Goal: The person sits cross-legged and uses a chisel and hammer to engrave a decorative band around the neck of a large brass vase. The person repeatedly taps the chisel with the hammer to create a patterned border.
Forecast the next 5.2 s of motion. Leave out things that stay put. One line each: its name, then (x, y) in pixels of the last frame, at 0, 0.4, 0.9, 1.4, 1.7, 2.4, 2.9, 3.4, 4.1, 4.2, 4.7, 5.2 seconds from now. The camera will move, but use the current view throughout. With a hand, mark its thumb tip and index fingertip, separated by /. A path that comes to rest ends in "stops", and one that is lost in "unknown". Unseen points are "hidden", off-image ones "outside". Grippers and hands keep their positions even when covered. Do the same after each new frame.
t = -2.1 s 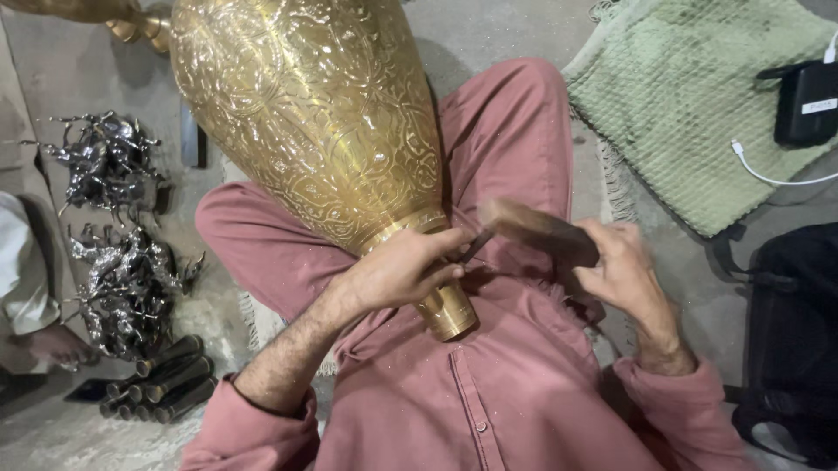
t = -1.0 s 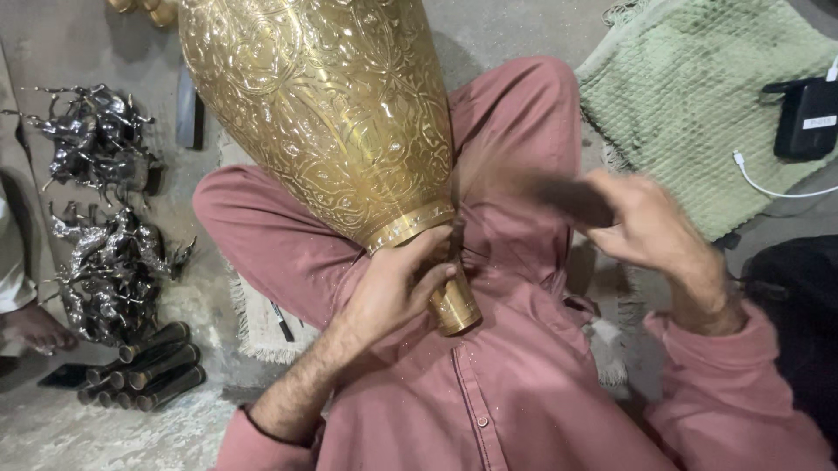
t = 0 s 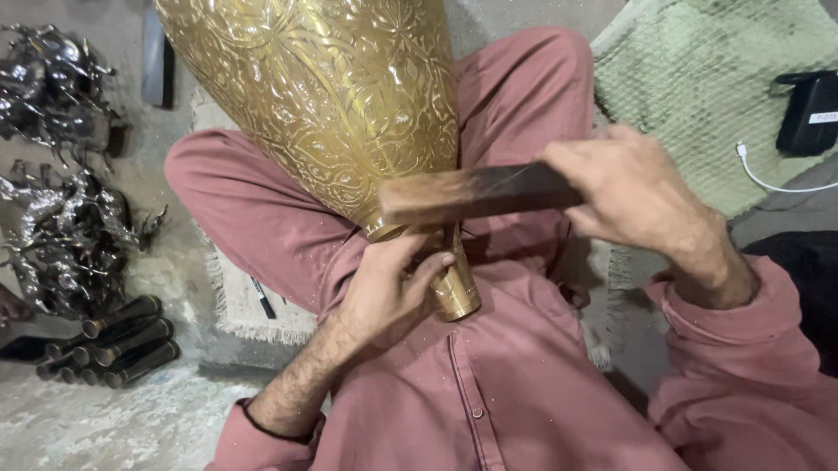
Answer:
wooden mallet stick: (504, 188) (507, 147) (501, 171) (520, 180) (560, 169) (640, 167) (633, 187) (562, 198) (516, 216) (569, 189) (581, 210) (612, 189)
small metal chisel: (429, 245) (430, 238) (438, 236) (461, 234) (472, 230) (484, 239) (484, 242) (436, 250) (434, 259) (434, 261) (476, 225) (504, 215)
large engraved brass vase: (330, 105) (330, 108) (333, 110) (336, 102) (338, 103) (347, 106) (349, 109) (356, 108) (356, 101) (360, 105) (348, 114) (342, 109)
left hand: (450, 261)/(441, 234) (443, 262)/(427, 226) (447, 263)/(434, 220) (459, 262)/(459, 232) (467, 256)/(471, 216) (475, 267)/(487, 230) (478, 269)/(485, 229) (456, 274)/(441, 236) (447, 292)/(436, 256) (457, 269)/(449, 239) (477, 251)/(477, 210) (494, 243)/(500, 207)
right hand: (567, 199)/(551, 171) (565, 178)/(548, 140) (563, 182)/(533, 152) (581, 187)/(561, 164) (586, 196)/(577, 157) (603, 199)/(616, 183) (633, 217)/(625, 175) (615, 213)/(603, 179) (583, 166)/(568, 159) (619, 185)/(592, 123) (565, 246)/(575, 218) (566, 224)/(578, 208)

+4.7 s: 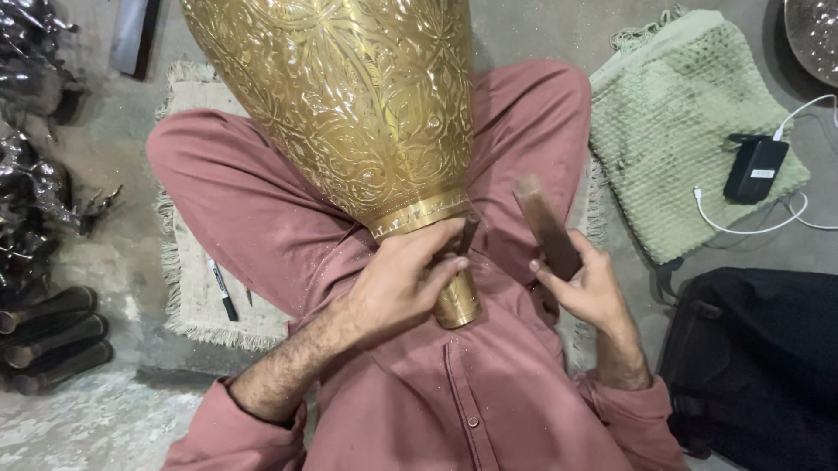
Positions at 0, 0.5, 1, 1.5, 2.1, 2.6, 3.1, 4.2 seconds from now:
wooden mallet stick: (551, 233) (582, 216) (582, 214) (536, 227) (578, 172) (564, 204) (581, 197) (557, 184)
small metal chisel: (466, 238) (488, 231) (481, 239) (474, 239) (454, 234) (374, 220) (444, 213) (464, 210)
large engraved brass vase: (351, 114) (340, 108) (333, 99) (336, 90) (343, 105) (349, 106) (370, 110) (386, 119)
left hand: (466, 264)/(469, 223) (477, 257)/(485, 223) (462, 264)/(477, 229) (459, 265)/(465, 241) (455, 265)/(457, 227) (397, 239)/(386, 212) (446, 232)/(445, 193) (458, 232)/(459, 192)
right hand: (534, 266)/(545, 240) (539, 245)/(550, 231) (539, 251)/(554, 213) (556, 249)/(556, 222) (562, 221)/(568, 176) (531, 225)/(534, 193) (559, 234)/(572, 209) (592, 211)/(603, 182)

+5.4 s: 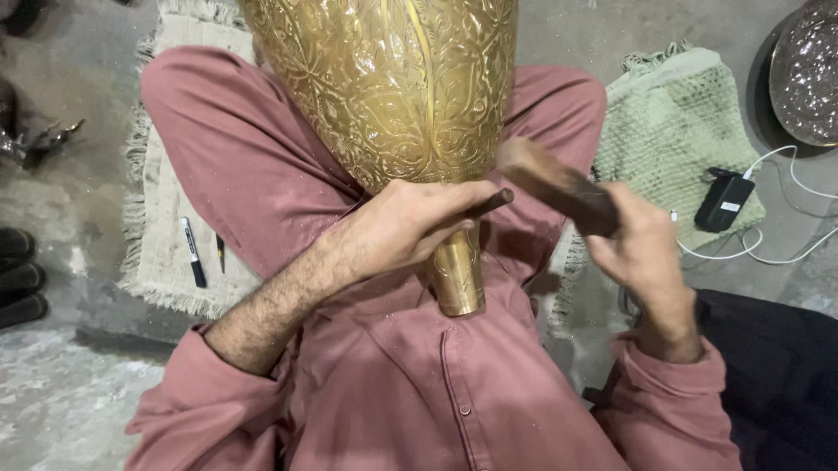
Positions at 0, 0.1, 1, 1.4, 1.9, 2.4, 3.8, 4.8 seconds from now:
wooden mallet stick: (566, 191) (549, 199) (635, 232) (646, 266) (560, 278) (589, 235) (557, 176) (526, 197)
small metal chisel: (486, 205) (486, 208) (506, 221) (514, 235) (505, 264) (510, 230) hidden hidden
large engraved brass vase: (393, 94) (393, 98) (393, 90) (395, 86) (391, 74) (391, 74) (390, 77) (389, 82)
left hand: (473, 223)/(501, 188) (469, 225)/(499, 193) (462, 236)/(521, 212) (475, 240)/(531, 227) (465, 265)/(515, 263) (463, 235)/(527, 221) (418, 247)/(416, 215) (415, 249)/(409, 236)
right hand: (585, 221)/(595, 189) (581, 221)/(587, 191) (595, 236)/(616, 222) (580, 256)/(598, 252) (561, 265)/(588, 254) (550, 252)/(562, 243) (576, 158)/(571, 139) (519, 191)/(522, 162)

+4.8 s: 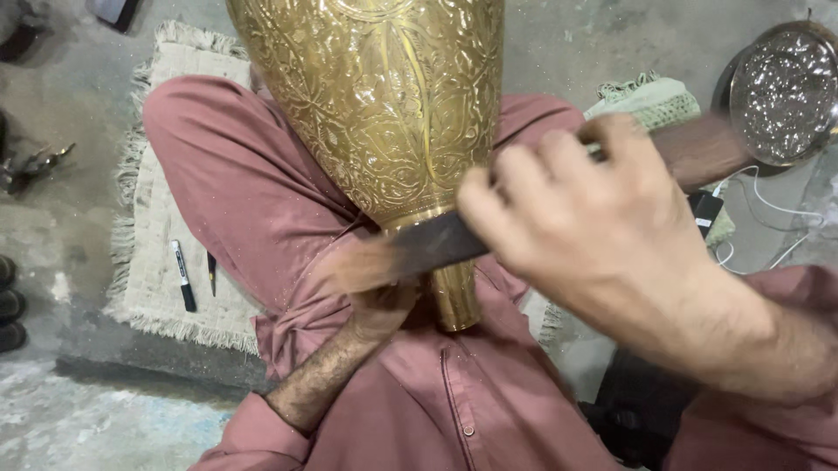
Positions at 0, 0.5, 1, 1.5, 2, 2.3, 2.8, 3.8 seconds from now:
wooden mallet stick: (517, 216) (526, 213) (542, 184) (539, 221) (568, 254) (543, 278) (500, 212) (467, 258)
small metal chisel: hidden hidden (411, 242) (460, 232) (469, 239) (473, 259) (401, 223) hidden
large engraved brass vase: (380, 107) (373, 108) (372, 107) (368, 104) (366, 98) (360, 99) (365, 102) (353, 98)
left hand: (406, 268)/(401, 256) (410, 266)/(392, 233) (420, 250)/(424, 223) (427, 253)/(465, 223) (429, 244)/(483, 231) (424, 253)/(478, 249) (414, 241)/(416, 205) (392, 261)/(389, 240)
right hand: (510, 210)/(512, 183) (508, 204)/(511, 176) (595, 192)/(585, 157) (570, 243)/(579, 213) (563, 259)/(586, 243) (544, 284)/(563, 266) (534, 250)/(542, 212) (513, 224)/(513, 190)

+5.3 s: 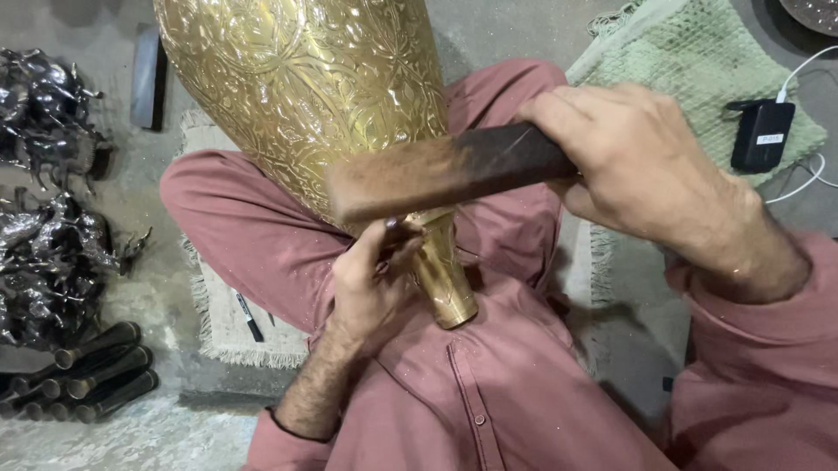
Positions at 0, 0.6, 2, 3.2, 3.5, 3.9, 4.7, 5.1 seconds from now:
wooden mallet stick: (484, 162) (582, 163) (581, 244) (557, 252) (557, 213) (531, 184) (530, 161) (505, 228)
small metal chisel: (394, 234) (446, 208) (481, 239) (475, 230) (451, 216) (421, 217) (391, 245) hidden
left hand: (410, 246)/(405, 220) (439, 233)/(452, 197) (436, 274)/(497, 225) (442, 248)/(486, 216) (428, 245)/(459, 205) (418, 238)/(420, 197) (409, 251)/(383, 232) (415, 260)/(392, 251)
right hand: (554, 155)/(532, 129) (550, 196)/(566, 166) (528, 269)/(540, 253) (537, 270)/(553, 242) (560, 243)/(572, 198) (575, 216)/(574, 166) (555, 171)/(539, 137) (466, 246)/(445, 207)

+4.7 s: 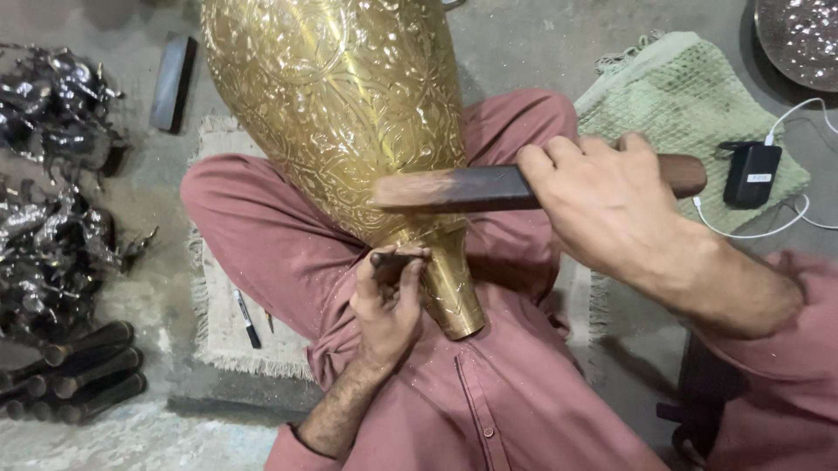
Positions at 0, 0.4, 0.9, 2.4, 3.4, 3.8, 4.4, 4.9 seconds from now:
wooden mallet stick: (537, 184) (516, 244) (452, 292) (521, 222) (500, 218) (583, 216) (559, 277) (517, 258)
small metal chisel: (397, 258) hidden hidden hidden (463, 228) (465, 232) (477, 261) (462, 248)
left hand: (414, 265)/(390, 245) (418, 275)/(397, 264) (427, 278)/(408, 264) (419, 280)/(409, 263) (448, 254)/(464, 218) (433, 259)/(465, 224) (432, 270)/(477, 252) (425, 276)/(469, 237)
right hand: (560, 196)/(547, 163) (477, 260)/(460, 221) (462, 274)/(455, 233) (488, 231)/(483, 207) (510, 252)/(522, 221) (543, 252)/(554, 227) (541, 278)/(555, 262) (532, 287)/(538, 262)

